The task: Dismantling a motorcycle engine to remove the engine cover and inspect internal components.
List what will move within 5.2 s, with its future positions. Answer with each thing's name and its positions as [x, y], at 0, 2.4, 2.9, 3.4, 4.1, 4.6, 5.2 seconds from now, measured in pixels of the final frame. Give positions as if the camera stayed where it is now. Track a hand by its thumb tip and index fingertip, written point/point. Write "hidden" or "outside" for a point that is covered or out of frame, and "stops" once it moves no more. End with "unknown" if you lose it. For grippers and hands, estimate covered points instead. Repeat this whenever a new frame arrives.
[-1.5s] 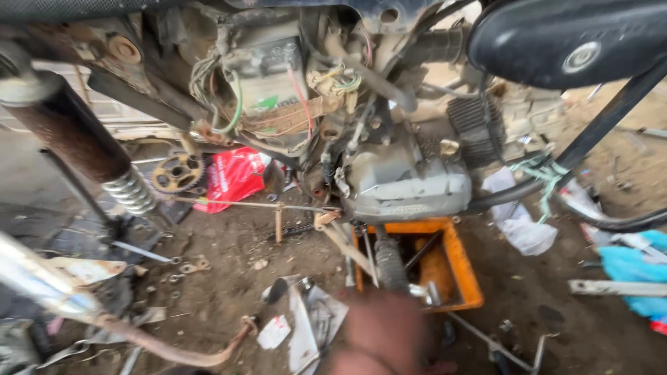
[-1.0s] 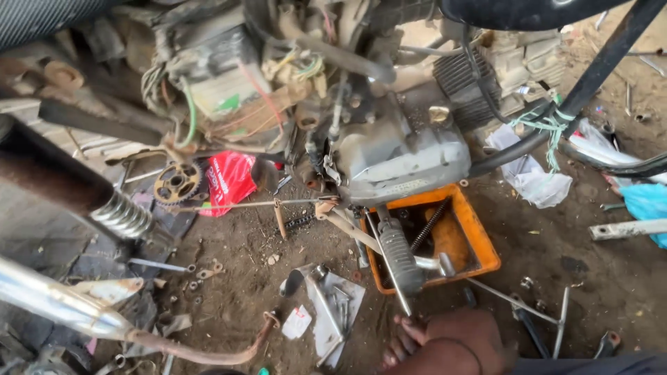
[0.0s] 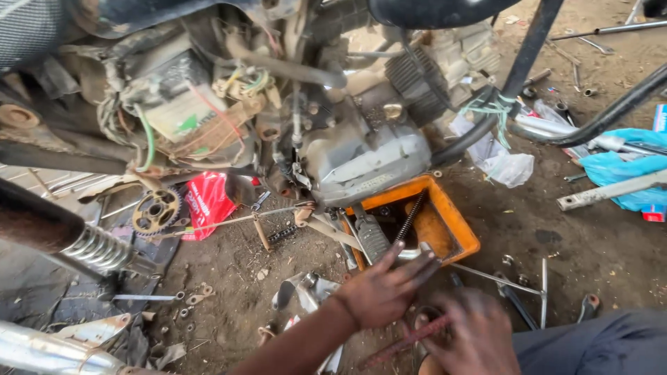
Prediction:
T-handle socket wrench with red grip: [384, 292] [391, 294] [396, 298] [391, 300] [397, 302] [383, 368] [324, 349]
left hand: [406, 311]/[396, 294] [393, 290]/[396, 274] [406, 291]/[408, 273] [392, 284]/[398, 277] [406, 295]/[412, 277] [378, 361]/[385, 334] [315, 331]/[323, 311]

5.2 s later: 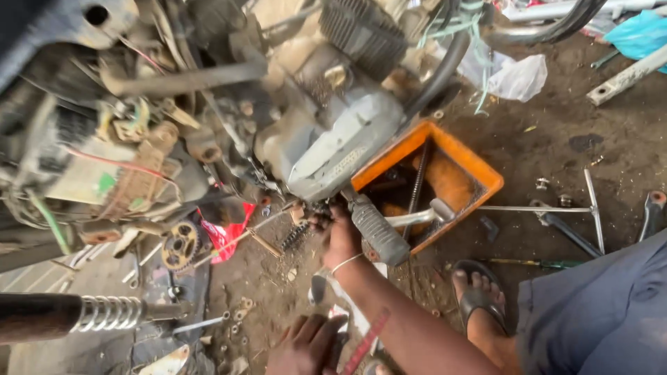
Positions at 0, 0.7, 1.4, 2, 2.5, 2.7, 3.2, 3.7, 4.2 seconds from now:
T-handle socket wrench with red grip: [349, 354] [301, 370] [315, 371] [316, 371] [302, 322] [310, 315] [398, 368] [455, 286] [442, 256]
left hand: [336, 337]/[340, 315] [335, 345]/[345, 314] [334, 352]/[338, 326] [323, 348]/[324, 332] [288, 325]/[294, 308] [304, 318]/[306, 313] [449, 366]/[433, 337] [430, 239]/[435, 233] [423, 228]/[424, 226]
right hand: [332, 205]/[327, 201] [324, 188]/[321, 193] [322, 199]/[324, 206] [332, 214]/[331, 218] [368, 300]/[370, 292] [367, 295]/[365, 288] outside [475, 308]/[464, 310] [452, 271]/[445, 280]

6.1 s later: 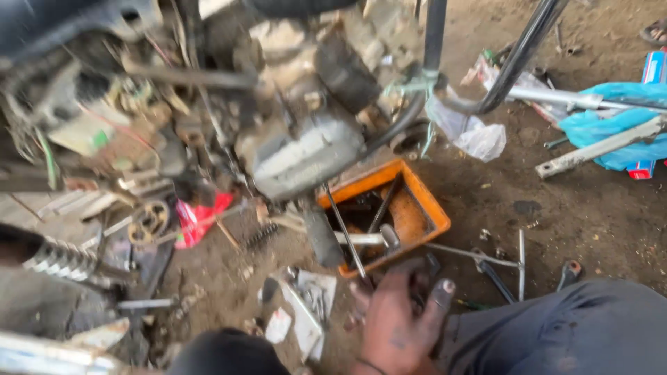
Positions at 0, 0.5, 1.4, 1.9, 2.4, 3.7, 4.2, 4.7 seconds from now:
T-handle socket wrench with red grip: [357, 262] [344, 253] [339, 272] [352, 280] [376, 279] [377, 283] [379, 289] [381, 297]
left hand: [448, 287]/[426, 267] [400, 265]/[398, 272] [301, 312]/[308, 319] [337, 312]/[364, 281] [370, 296]/[370, 293] [371, 294]/[366, 277] [370, 288]/[363, 273] [374, 288]/[364, 274]

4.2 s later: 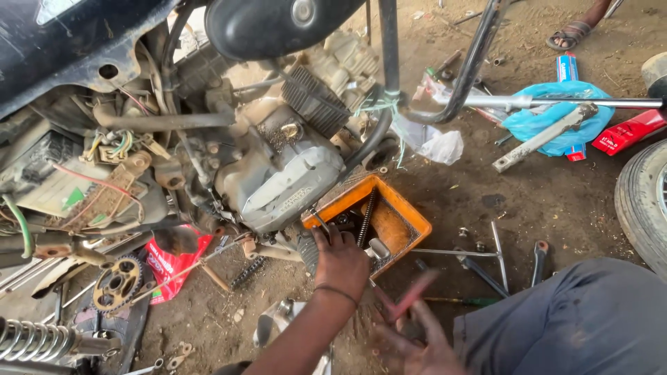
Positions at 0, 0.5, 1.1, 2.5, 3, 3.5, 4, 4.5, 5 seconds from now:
T-handle socket wrench with red grip: [363, 271] [366, 275] [358, 318] hidden [347, 353] [424, 265] [405, 259] [394, 258] [399, 241]
left hand: [355, 268]/[346, 258] [358, 268]/[348, 259] [367, 335]/[367, 323] outside [410, 367]/[399, 353] [397, 217]/[386, 194] [375, 221]/[381, 202] [364, 219]/[377, 199] [398, 227]/[405, 207]
right hand: [423, 367]/[409, 330] [457, 368]/[463, 360] [355, 229]/[353, 220] [327, 343]/[333, 338] outside [442, 287]/[427, 290] [415, 276]/[410, 286] [405, 281]/[396, 282] [408, 272]/[399, 276]

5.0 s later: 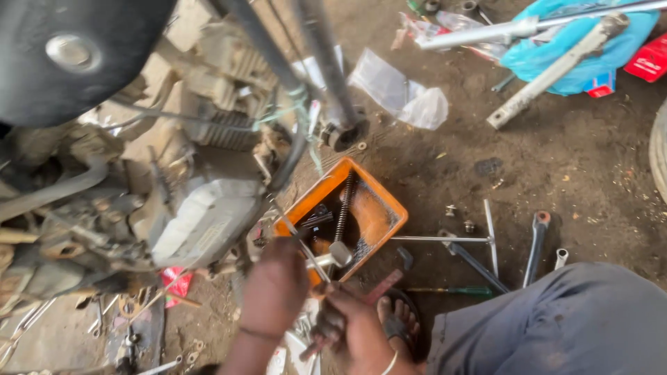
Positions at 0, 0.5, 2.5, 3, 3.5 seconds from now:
T-handle socket wrench with red grip: [318, 269] [313, 256] [329, 255] [322, 261] [336, 259]
left hand: [302, 263]/[310, 236] [416, 256]/[404, 271] [266, 206]/[255, 199] [266, 200]/[262, 192] [268, 199]/[262, 194]

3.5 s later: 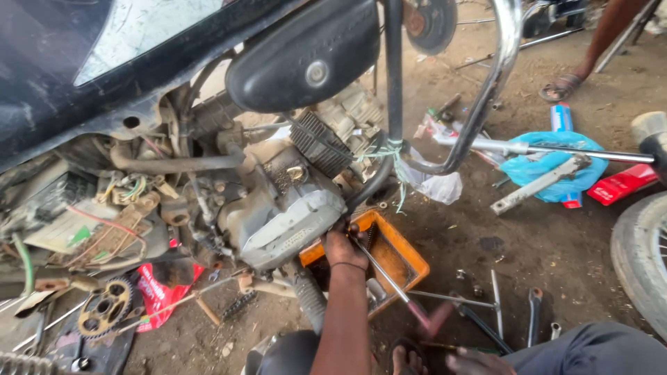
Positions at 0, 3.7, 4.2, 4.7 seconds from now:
left hand: [341, 219]/[335, 215] [272, 319]/[272, 324] [175, 242]/[175, 236] [180, 247]/[178, 244]

